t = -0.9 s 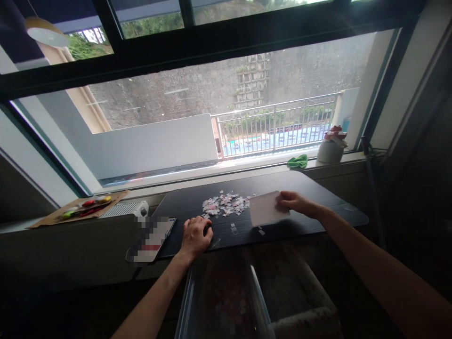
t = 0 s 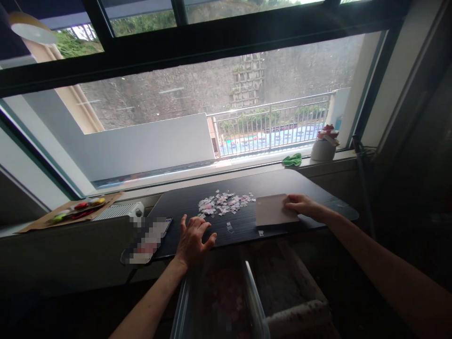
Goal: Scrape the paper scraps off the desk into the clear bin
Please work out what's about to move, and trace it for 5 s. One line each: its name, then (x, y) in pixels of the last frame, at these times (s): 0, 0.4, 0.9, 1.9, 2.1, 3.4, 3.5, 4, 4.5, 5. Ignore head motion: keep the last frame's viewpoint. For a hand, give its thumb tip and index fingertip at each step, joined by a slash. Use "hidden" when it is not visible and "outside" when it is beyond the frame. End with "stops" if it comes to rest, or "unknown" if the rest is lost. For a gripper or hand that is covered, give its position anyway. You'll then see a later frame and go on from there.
white plastic scraper: (275, 210) (275, 216) (277, 217) (269, 217) (278, 215) (278, 217) (278, 217) (281, 217) (266, 212) (247, 218)
right hand: (283, 207)/(282, 206) (280, 212)/(280, 211) (284, 213)/(284, 211) (276, 213)/(277, 210) (284, 211)/(285, 208) (284, 214)/(284, 212) (285, 215)/(285, 212) (288, 215)/(289, 212) (273, 210)/(274, 208) (256, 216)/(257, 214)

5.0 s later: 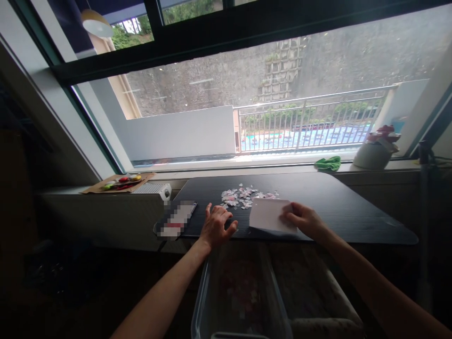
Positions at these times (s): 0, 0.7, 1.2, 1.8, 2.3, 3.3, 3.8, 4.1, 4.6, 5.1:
white plastic scraper: (272, 216) (270, 220) (271, 216) (272, 216) (267, 221) (275, 211) (267, 217) (265, 222) (280, 214) (308, 194)
right hand: (283, 215)/(284, 214) (280, 219)/(280, 217) (281, 216)/(282, 214) (282, 216)/(283, 214) (278, 220)/(277, 218) (284, 211)/(284, 211) (277, 216)/(277, 213) (273, 221)/(273, 218) (293, 212)/(290, 208) (313, 198)/(321, 194)

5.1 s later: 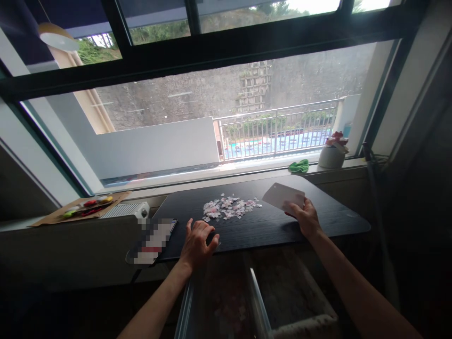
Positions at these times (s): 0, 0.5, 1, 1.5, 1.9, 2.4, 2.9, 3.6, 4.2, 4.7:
white plastic scraper: (283, 198) (268, 199) (263, 200) (262, 206) (262, 206) (261, 208) (260, 219) (259, 218) (264, 204) (271, 217)
right hand: (287, 202)/(294, 197) (271, 201)/(274, 201) (268, 203)/(271, 202) (267, 205)/(270, 204) (267, 207)/(269, 205) (271, 208)/(270, 205) (270, 220)/(268, 217) (267, 217)/(266, 212) (271, 206)/(271, 202) (277, 214)/(275, 212)

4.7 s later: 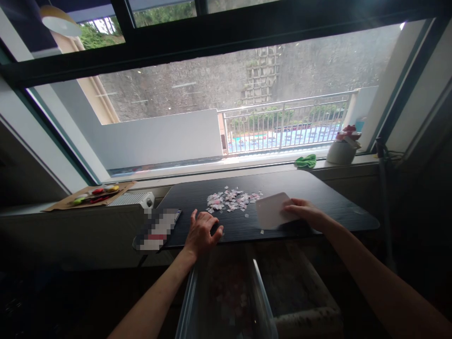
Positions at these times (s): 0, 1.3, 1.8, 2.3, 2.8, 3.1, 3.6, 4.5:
white plastic scraper: (275, 211) (257, 214) (250, 218) (262, 195) (261, 197) (257, 201) (256, 203) (255, 204)
right hand: (282, 208)/(280, 206) (263, 216)/(263, 211) (257, 218)/(255, 215) (268, 197)/(270, 195) (266, 200)/(266, 198) (263, 202)/(263, 200) stops

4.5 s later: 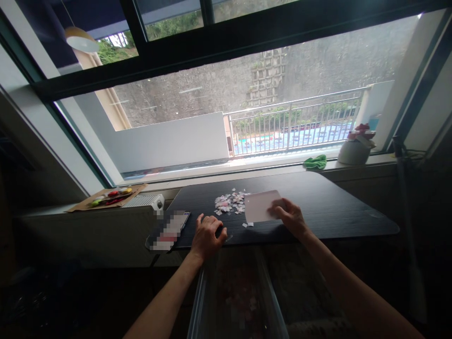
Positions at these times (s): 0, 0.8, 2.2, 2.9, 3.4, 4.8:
white plastic scraper: (263, 206) (275, 207) (293, 215) (286, 205) (265, 210) (274, 198)
right hand: (273, 206)/(272, 205) (285, 207)/(283, 207) (300, 213)/(298, 211) (293, 205)/(292, 203) (273, 212)/(273, 210) (280, 201)/(281, 201)

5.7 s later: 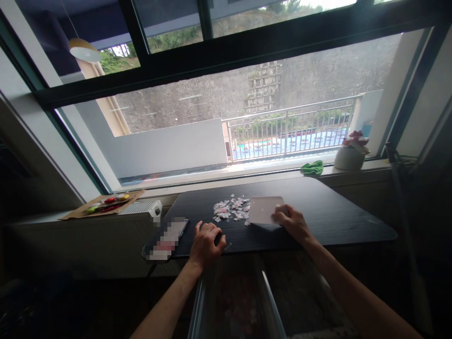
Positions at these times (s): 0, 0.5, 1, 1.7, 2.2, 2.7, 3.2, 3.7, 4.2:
white plastic scraper: (267, 210) (273, 210) (277, 214) (297, 218) (294, 223) (296, 222) (296, 227) (264, 214) (271, 218)
right hand: (277, 213)/(276, 213) (283, 211)/(280, 210) (289, 213)/(286, 213) (308, 215)/(305, 215) (302, 219)/(300, 220) (305, 218)/(302, 218) (304, 220)/(302, 219) (275, 213)/(274, 215) (281, 218)/(282, 221)

